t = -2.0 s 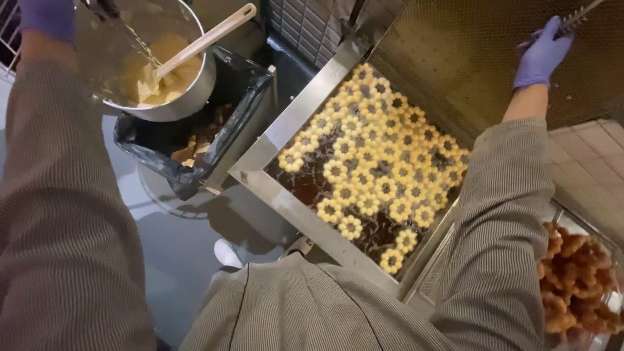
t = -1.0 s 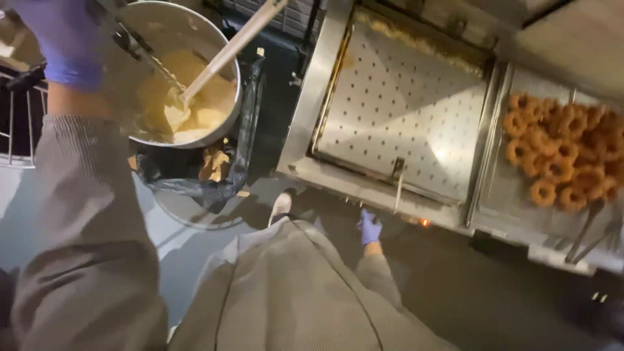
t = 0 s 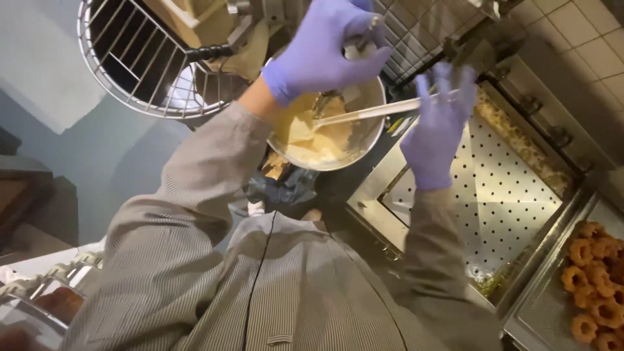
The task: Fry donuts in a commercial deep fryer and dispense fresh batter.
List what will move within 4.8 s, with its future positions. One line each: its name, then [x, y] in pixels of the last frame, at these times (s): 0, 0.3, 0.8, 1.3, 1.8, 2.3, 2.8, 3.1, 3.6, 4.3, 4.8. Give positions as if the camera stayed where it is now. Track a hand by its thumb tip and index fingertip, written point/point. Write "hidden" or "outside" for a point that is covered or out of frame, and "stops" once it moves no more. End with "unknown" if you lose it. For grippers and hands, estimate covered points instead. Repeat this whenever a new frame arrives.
long white spatula: [375, 111] [372, 152] [454, 124] [386, 74] [386, 85] [390, 110] [402, 119] [454, 121] [448, 125] [416, 130] [410, 111]
metal mixer beater: [341, 73] [333, 80] [331, 77] [333, 83] [344, 81] [367, 83] [387, 83] [393, 80] [397, 90] [395, 90] [379, 89]
left hand: [381, 55]/[371, 46] [372, 67]/[355, 60] [367, 69]/[348, 59] [365, 81]/[359, 72] [381, 75]/[367, 66] [411, 64]/[389, 59] [431, 61]/[411, 62] [435, 60]/[419, 59] [437, 67]/[418, 69] [436, 66]/[418, 68] [416, 77]/[399, 72]
right hand: [430, 115]/[434, 77] [423, 166]/[412, 150] [436, 135]/[442, 126] [359, 90]/[359, 80] [363, 91]/[367, 81] [366, 106]/[371, 97] [387, 111]/[389, 106] [424, 116]/[420, 112] [419, 125]/[419, 122] [399, 128]/[400, 130] [376, 100]/[373, 87]

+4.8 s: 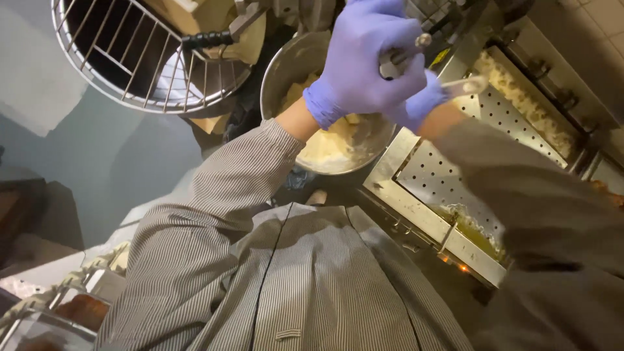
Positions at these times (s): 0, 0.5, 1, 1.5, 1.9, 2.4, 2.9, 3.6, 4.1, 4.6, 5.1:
long white spatula: [409, 99] [390, 96] [384, 100] [375, 134] [373, 150] [384, 131] [395, 94] [399, 38] [389, 54] [425, 52] [394, 31]
metal mixer beater: [375, 78] [347, 88] [335, 87] [323, 89] [316, 81] [310, 67] [306, 65] [303, 75] [302, 68] [301, 61] [302, 59]
left hand: [415, 63]/[396, 58] [384, 76]/[362, 68] [367, 75]/[347, 65] [358, 71]/[345, 67] [352, 59]/[345, 58] [346, 51]/[340, 49] [333, 58]/[329, 53] [334, 66]/[326, 59] [333, 57]/[329, 54] [335, 49]/[329, 45] [333, 46]/[329, 47]
right hand: [371, 84]/[367, 70] [369, 108]/[367, 95] [345, 104]/[348, 87] [346, 135]/[351, 135] [338, 151]/[336, 142] [352, 131]/[345, 123] [344, 119]/[363, 111] [345, 62]/[350, 51] [339, 69]/[343, 63] [370, 94]/[392, 88] [359, 50]/[366, 52]

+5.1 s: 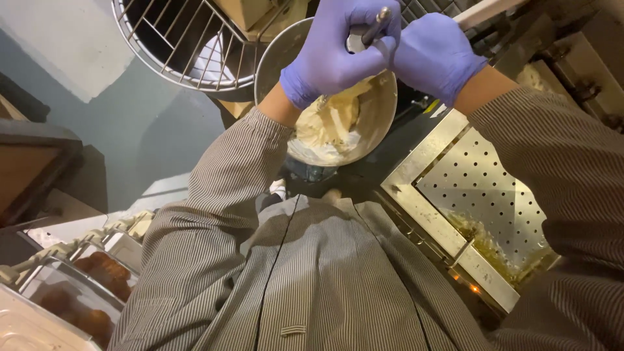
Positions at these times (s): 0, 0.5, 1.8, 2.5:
long white spatula: [439, 41] [418, 89] [464, 138] [415, 159]
metal mixer beater: [348, 59] [362, 76] [391, 67] [382, 57]
left hand: [382, 49]/[377, 49] [400, 61]/[389, 56] [435, 41]/[427, 43] [432, 34]/[423, 32]
right hand: [400, 56]/[406, 59] [381, 87]/[381, 83] [419, 129]/[422, 123] [369, 144]/[373, 145]

